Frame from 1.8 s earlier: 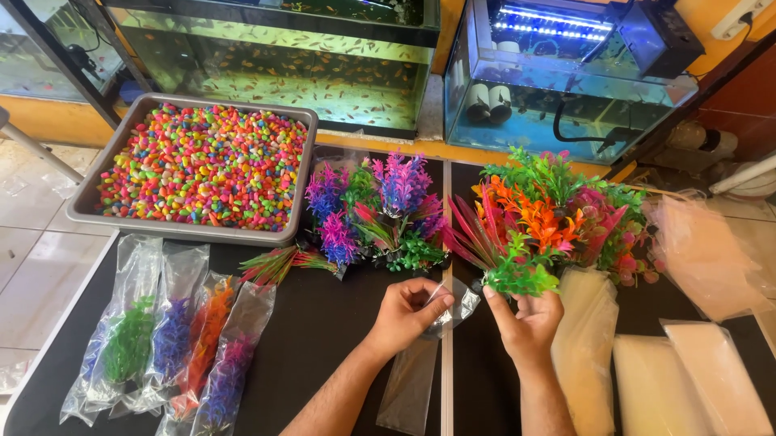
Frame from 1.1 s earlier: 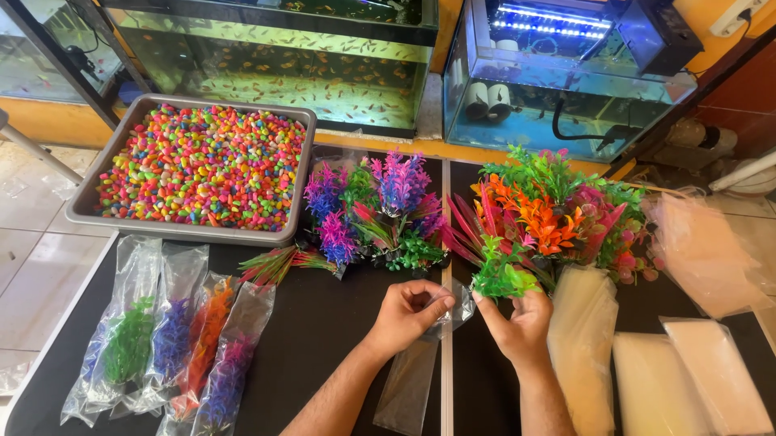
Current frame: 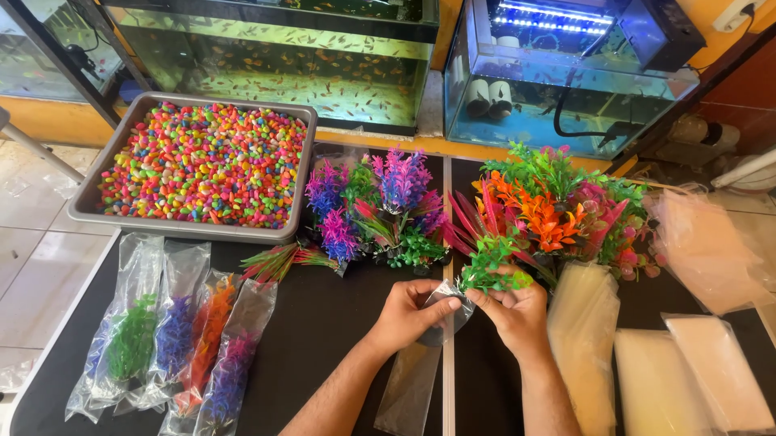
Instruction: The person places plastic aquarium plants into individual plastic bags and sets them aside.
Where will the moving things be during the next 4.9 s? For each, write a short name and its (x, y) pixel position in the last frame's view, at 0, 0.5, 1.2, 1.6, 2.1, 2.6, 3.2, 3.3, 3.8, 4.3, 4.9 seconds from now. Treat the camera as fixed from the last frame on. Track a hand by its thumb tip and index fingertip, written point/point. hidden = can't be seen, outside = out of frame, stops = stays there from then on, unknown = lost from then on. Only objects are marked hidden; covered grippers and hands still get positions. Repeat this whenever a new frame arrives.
green leafy plastic plant with pink tip: (490, 269) (491, 284) (484, 292) (482, 295) (484, 301) (485, 302) (498, 305) (499, 306) (493, 300) (486, 300) (484, 298)
left hand: (459, 303)/(458, 303) (468, 322)/(468, 313) (463, 313)/(461, 307) (465, 319)/(467, 306) (467, 319)/(466, 306) (467, 318)/(467, 298) (452, 295)/(456, 292) (453, 297)/(456, 292) (459, 308)/(457, 296) (460, 299)/(452, 292) (461, 311)/(458, 275)
right hand: (472, 292)/(489, 274) (484, 295)/(488, 248) (475, 295)/(482, 281) (469, 301)/(468, 262) (473, 303)/(462, 285) (471, 299)/(469, 298) (496, 295)/(489, 295) (492, 294)/(486, 292) (489, 286)/(483, 281) (480, 287)/(475, 275) (470, 309)/(467, 284)

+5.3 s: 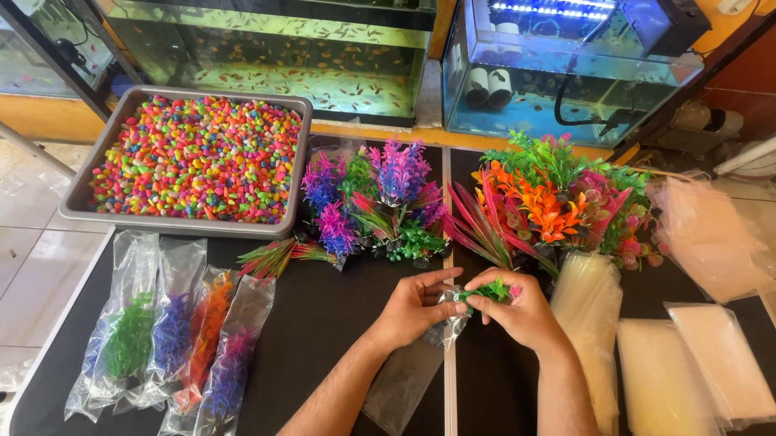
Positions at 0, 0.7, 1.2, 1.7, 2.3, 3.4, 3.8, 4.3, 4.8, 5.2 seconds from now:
green leafy plastic plant with pink tip: (485, 294) (474, 294) (476, 284) (453, 272) (458, 281) (472, 300) (473, 300) (471, 310) (470, 321) (467, 304)
clear plastic bag: (412, 361) (413, 367) (411, 365) (413, 361) (410, 359) (411, 360) (418, 352) (428, 367) (444, 375) (416, 358)
left hand: (465, 311)/(462, 270) (468, 313)/(462, 269) (470, 314)/(468, 267) (456, 298)/(445, 247) (460, 303)/(448, 249) (464, 315)/(457, 259) (456, 295)/(460, 281) (454, 305)/(460, 299) (454, 317)/(460, 309) (463, 319)/(456, 272)
right hand: (468, 300)/(467, 288) (466, 296)/(462, 278) (478, 294)/(481, 265) (493, 279)/(499, 271) (458, 307)/(460, 308) (472, 292)/(469, 283) (482, 286)/(479, 276) (474, 293)/(469, 287) (469, 305)/(462, 302) (475, 294)/(472, 283)

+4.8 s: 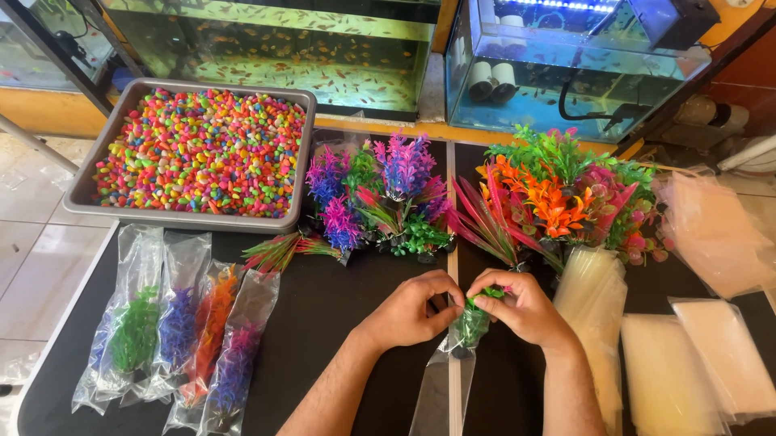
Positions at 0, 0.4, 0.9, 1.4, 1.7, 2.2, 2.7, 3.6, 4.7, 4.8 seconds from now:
green leafy plastic plant with pink tip: (474, 316) (472, 299) (465, 293) (471, 303) (453, 314) (444, 319) (440, 313) (435, 327) (436, 335) (437, 336)
clear plastic bag: (449, 369) (420, 352) (417, 346) (413, 359) (415, 355) (412, 355) (415, 352) (424, 345) (431, 338) (435, 336)
left hand: (459, 312)/(465, 304) (467, 313)/(460, 267) (463, 308)/(460, 257) (471, 321)/(472, 267) (469, 321)/(468, 265) (467, 318)/(465, 260) (464, 307)/(455, 253) (463, 295)/(449, 249) (470, 306)/(476, 284) (467, 304)/(474, 269)
right hand: (473, 300)/(467, 297) (480, 289)/(476, 278) (473, 293)/(467, 277) (478, 303)/(473, 288) (462, 308)/(457, 297) (462, 299)/(457, 290) (462, 288)/(458, 281) (453, 300)/(450, 301) (476, 281)/(494, 282) (480, 275)/(496, 278)

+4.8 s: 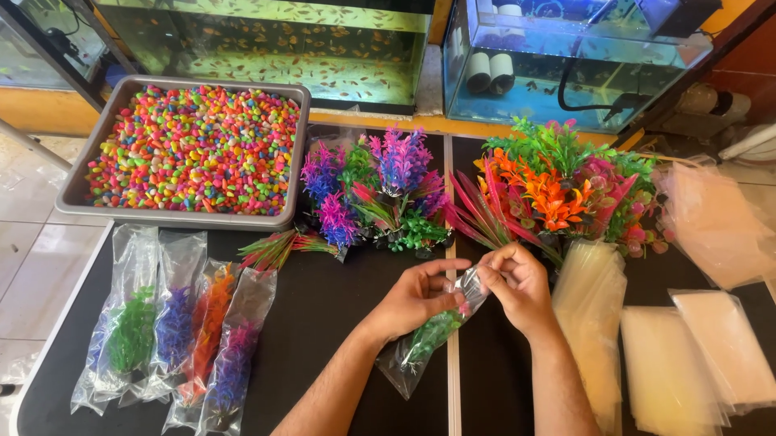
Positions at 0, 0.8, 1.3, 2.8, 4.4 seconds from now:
green leafy plastic plant with pink tip: (436, 331) (455, 325) (450, 298) (446, 296) (196, 327)
clear plastic bag: (435, 331) (463, 317) (469, 281) (464, 285) (199, 309)
left hand: (467, 299)/(473, 263) (469, 311)/(487, 315) (461, 301)/(466, 295) (457, 316)/(455, 294) (213, 342)/(173, 323)
right hand: (479, 269)/(496, 272) (534, 252)/(548, 259) (562, 255)/(552, 232) (523, 259)/(518, 268) (484, 254)/(480, 257)

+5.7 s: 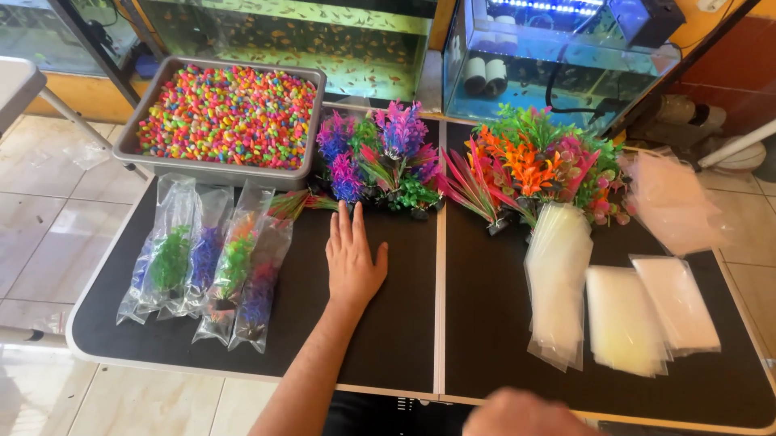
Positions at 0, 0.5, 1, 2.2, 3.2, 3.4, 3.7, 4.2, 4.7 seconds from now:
pink and green spiky plastic plant: (321, 202) (328, 203) (353, 225) (447, 287) (429, 271) (429, 271) (429, 271) (476, 182) (504, 172)
clear plastic bag: hidden hidden hidden (565, 356) (458, 304) (437, 279) (418, 231) (421, 236) (418, 267)
left hand: (383, 245)/(358, 204) (372, 234)/(349, 199) (391, 247)/(383, 248) (454, 307)/(457, 315) (434, 302)/(445, 272) (430, 293)/(447, 271) (416, 215)/(428, 220) (430, 194)/(437, 191) (444, 221)/(444, 222)
right hand: (521, 419)/(527, 400) (532, 320)/(523, 325) (527, 339)/(549, 324) (578, 341)/(591, 329) (445, 373)/(454, 375) (424, 354)/(430, 351) (443, 297)/(460, 282) (486, 197)/(486, 200) (487, 204)/(492, 202)

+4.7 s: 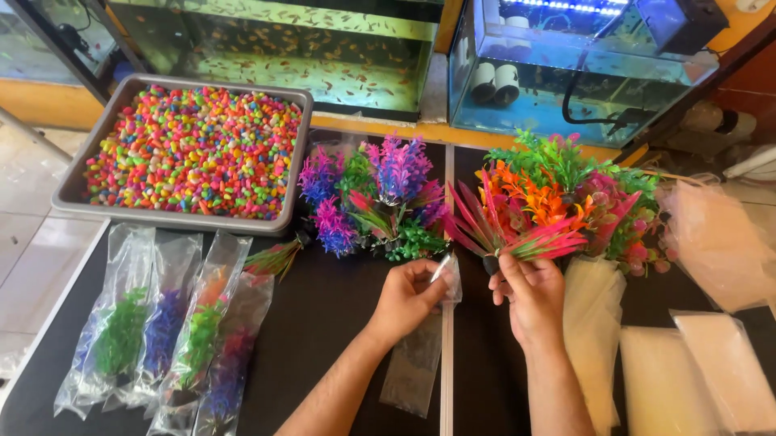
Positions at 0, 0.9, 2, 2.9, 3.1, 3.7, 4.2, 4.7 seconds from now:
pink and green spiky plastic plant: (531, 246) (530, 259) (504, 259) (489, 266) (495, 272) (496, 276) (492, 290) (470, 297)
clear plastic bag: (420, 333) (419, 340) (416, 344) (408, 367) stops
left hand: (451, 278)/(450, 277) (457, 281)/(453, 278) (450, 272)/(455, 282) (469, 303)/(469, 297) (469, 304)/(469, 288) (466, 321)/(464, 269) stops
right hand: (503, 257)/(507, 252) (486, 265)/(502, 258) (476, 275)/(485, 267) (479, 275)/(492, 246) (490, 274)/(495, 260) (491, 275)/(500, 257) (474, 289)/(477, 281) (470, 294)/(469, 284)

